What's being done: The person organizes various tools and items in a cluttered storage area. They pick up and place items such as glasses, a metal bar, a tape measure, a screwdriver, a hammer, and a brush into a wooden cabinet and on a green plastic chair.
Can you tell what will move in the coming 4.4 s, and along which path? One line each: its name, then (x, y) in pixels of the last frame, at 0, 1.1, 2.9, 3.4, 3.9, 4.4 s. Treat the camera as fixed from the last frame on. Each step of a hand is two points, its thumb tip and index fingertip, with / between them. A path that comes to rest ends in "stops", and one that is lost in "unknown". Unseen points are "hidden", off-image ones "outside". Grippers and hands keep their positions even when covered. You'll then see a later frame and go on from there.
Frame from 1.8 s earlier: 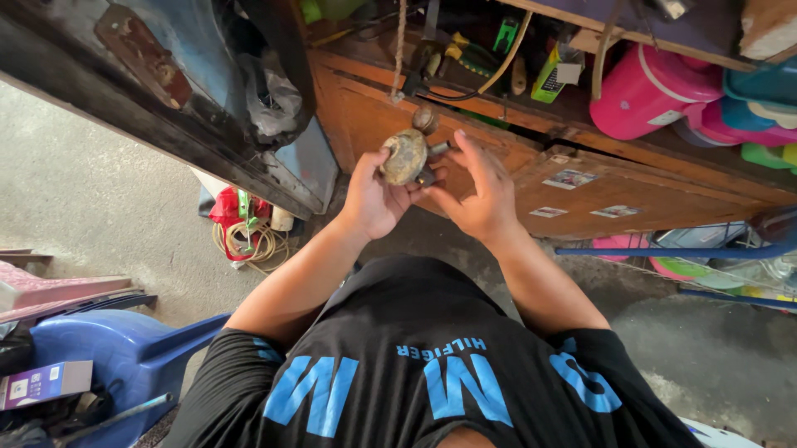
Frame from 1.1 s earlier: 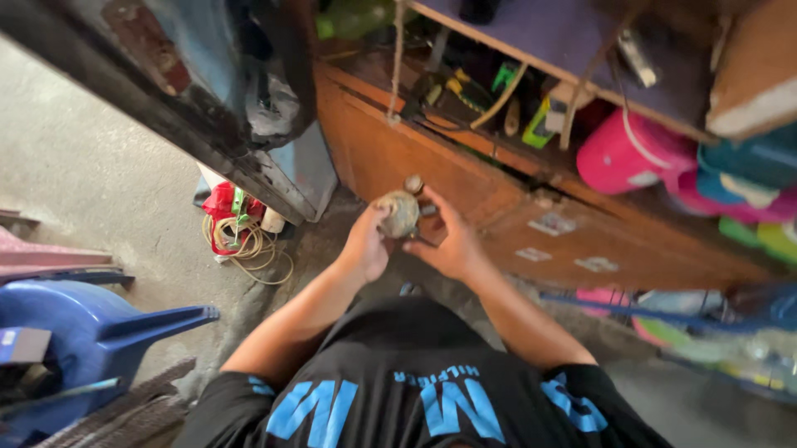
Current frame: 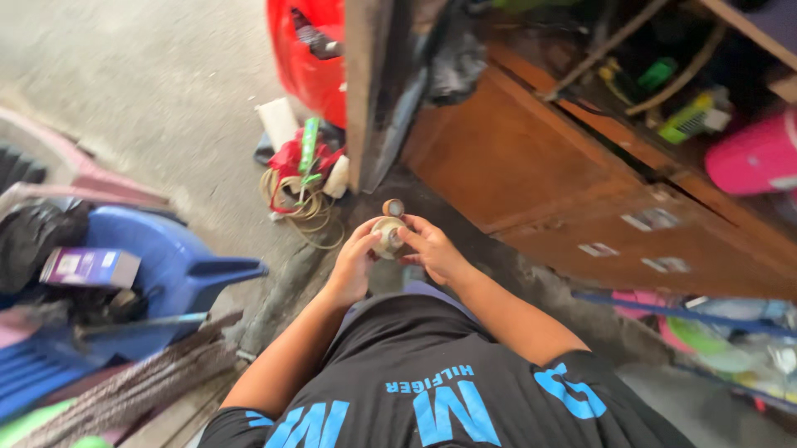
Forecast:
metal gas regulator with gauge: (389, 235) (402, 246) (459, 218) stops
short black cylinder: hidden hidden hidden (507, 180) (440, 170) (406, 168)
left hand: (376, 233)/(387, 218) (348, 253)/(342, 250) (466, 205)/(470, 196) (502, 183)/(506, 172) (441, 180)/(448, 167) (407, 183)/(414, 171)
right hand: (404, 227)/(394, 218) (405, 237)/(404, 243) (636, 139)/(649, 113) (581, 176)/(589, 150) unknown

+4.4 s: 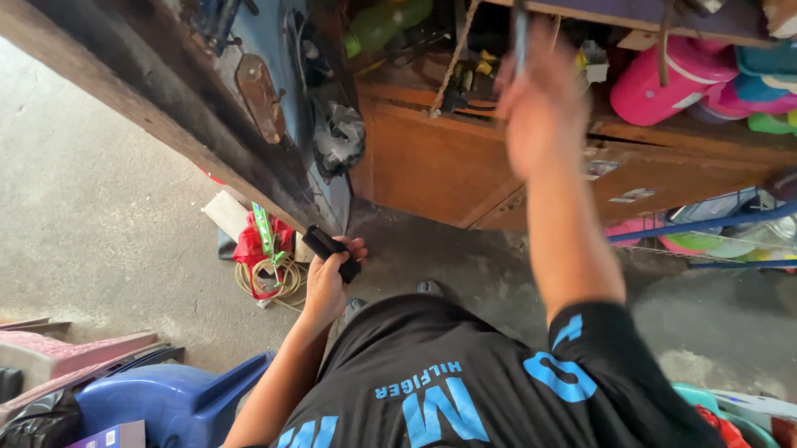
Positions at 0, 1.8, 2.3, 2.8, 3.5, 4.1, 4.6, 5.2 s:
short black cylinder: (331, 251) (364, 226) (364, 226) (364, 226) (364, 226) (364, 226) (364, 226) hidden
yellow-handled screwdriver: (519, 37) (415, 246) stops
clear jar with orange lid: hidden hidden hidden (424, 229) (397, 245) stops
left hand: (344, 257)/(345, 242) (357, 267)/(360, 267) (351, 257)/(354, 251) (409, 220)/(395, 193) (388, 237)/(382, 224) (404, 191)/(401, 169) (354, 243)/(353, 229) (364, 239)/(363, 225)

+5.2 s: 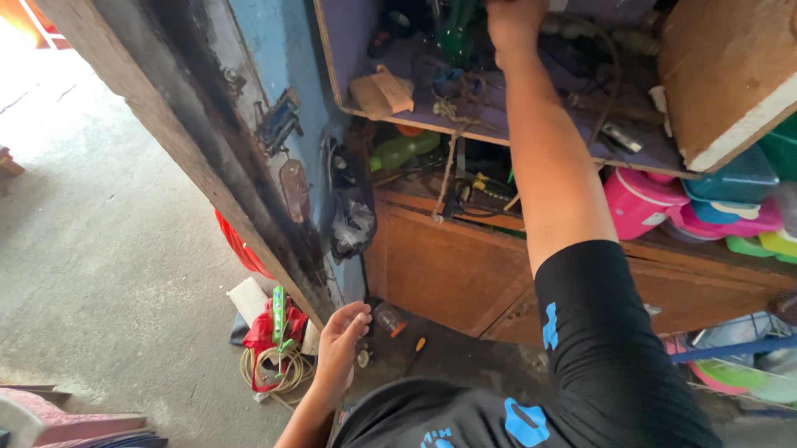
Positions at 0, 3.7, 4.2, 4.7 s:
black phone holder clamp: hidden (343, 306) (363, 316) (347, 317)
metal fork: hidden hidden (335, 286) (355, 284)
dark green and black tool: (457, 30) (483, 46) stops
left hand: (361, 317)/(362, 305) (328, 295)/(332, 283) (356, 282)/(367, 275) (335, 283)/(350, 284)
right hand: outside (509, 43)/(516, 47) (382, 292)/(362, 279) (397, 43)/(392, 34)

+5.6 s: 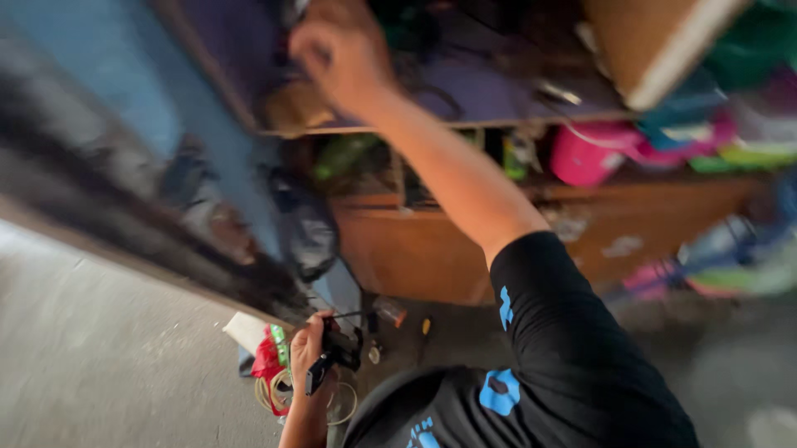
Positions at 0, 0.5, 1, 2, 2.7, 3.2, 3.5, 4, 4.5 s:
black phone holder clamp: (334, 355) (426, 325) (539, 334) outside outside outside outside outside (593, 434)
metal fork: (339, 315) (443, 299) (555, 307) (680, 432) outside outside outside outside (702, 438)
black tape roll: (296, 12) (564, 274) (694, 334) outside outside outside outside outside hidden
left hand: (314, 320)/(331, 319) (427, 287)/(437, 296) (552, 299)/(559, 310) (679, 423)/(683, 437) outside outside outside outside (591, 414)/(589, 412)
right hand: (308, 50)/(308, 50) (550, 295)/(567, 275) (690, 359)/(715, 341) outside outside outside outside outside outside

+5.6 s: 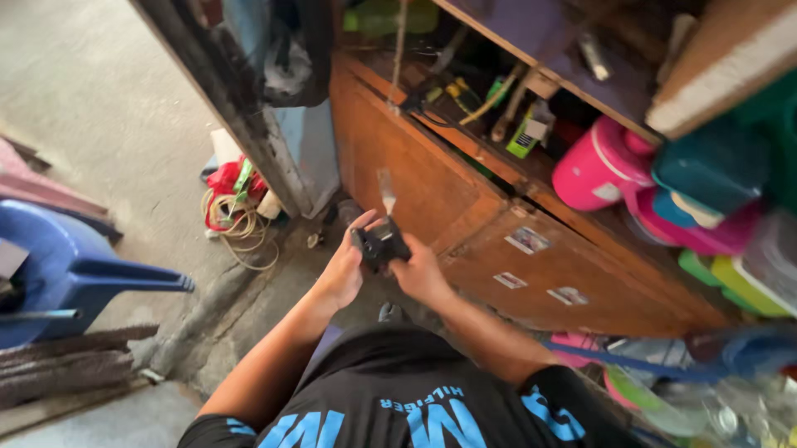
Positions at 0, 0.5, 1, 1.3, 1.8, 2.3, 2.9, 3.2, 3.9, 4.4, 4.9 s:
black phone holder clamp: (380, 244) (324, 188) (207, 186) (198, 173) (189, 171) (190, 169) (189, 185) (190, 188) (184, 216) (178, 215) (182, 221)
metal fork: (389, 202) (361, 155) (303, 186) (219, 186) (241, 145) (229, 166) (249, 187) (250, 183) (219, 237) (221, 232) (209, 250)
left hand: (348, 250)/(373, 215) (271, 174)/(339, 175) (200, 172)/(235, 170) (200, 166)/(230, 161) (187, 176)/(210, 175) (191, 179)/(191, 167) (175, 193)/(173, 178) (179, 196)/(177, 178) (177, 219)/(175, 202) (172, 219)/(169, 200) (175, 222)/(176, 205)
right hand: (393, 259)/(385, 242) (353, 198)/(350, 177) (281, 200)/(288, 188) (197, 199)/(220, 163) (207, 173)/(219, 169) (213, 185)/(218, 177) (224, 190)/(224, 179) (217, 194)/(218, 182) (200, 211)/(213, 207) stops

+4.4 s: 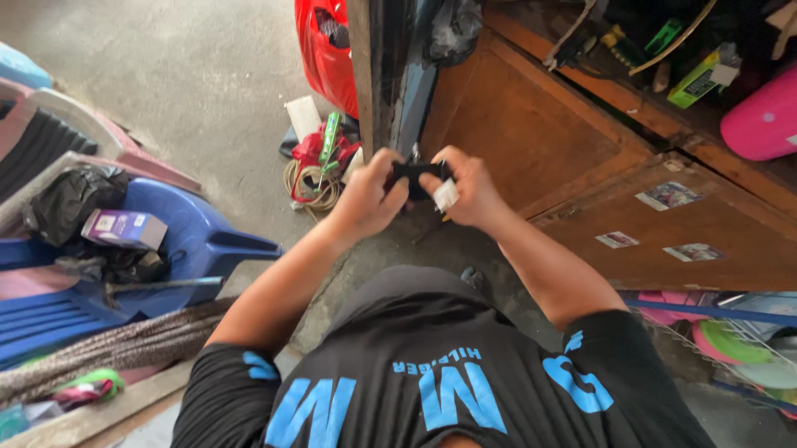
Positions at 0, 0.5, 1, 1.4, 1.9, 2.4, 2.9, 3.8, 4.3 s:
black phone holder clamp: (417, 177) (419, 182) (421, 182) (453, 42) outside outside outside stops
metal fork: (445, 193) (434, 211) (434, 223) (422, 89) (418, 28) (419, 35) (442, 79) (478, 146) (477, 98)
left hand: (405, 181)/(402, 163) (403, 185)/(401, 168) (400, 193)/(396, 174) (389, 182)/(379, 154) (377, 210)/(374, 198) (381, 209)/(379, 198) (388, 205)/(379, 178) (458, 133)/(470, 136) (478, 114)/(489, 122)
right hand: (423, 174)/(433, 169) (426, 177)/(439, 173) (428, 185)/(437, 172) (452, 66)/(457, 49) outside (461, 10)/outside (387, 197)/(390, 198) (486, 166)/(488, 158) outside

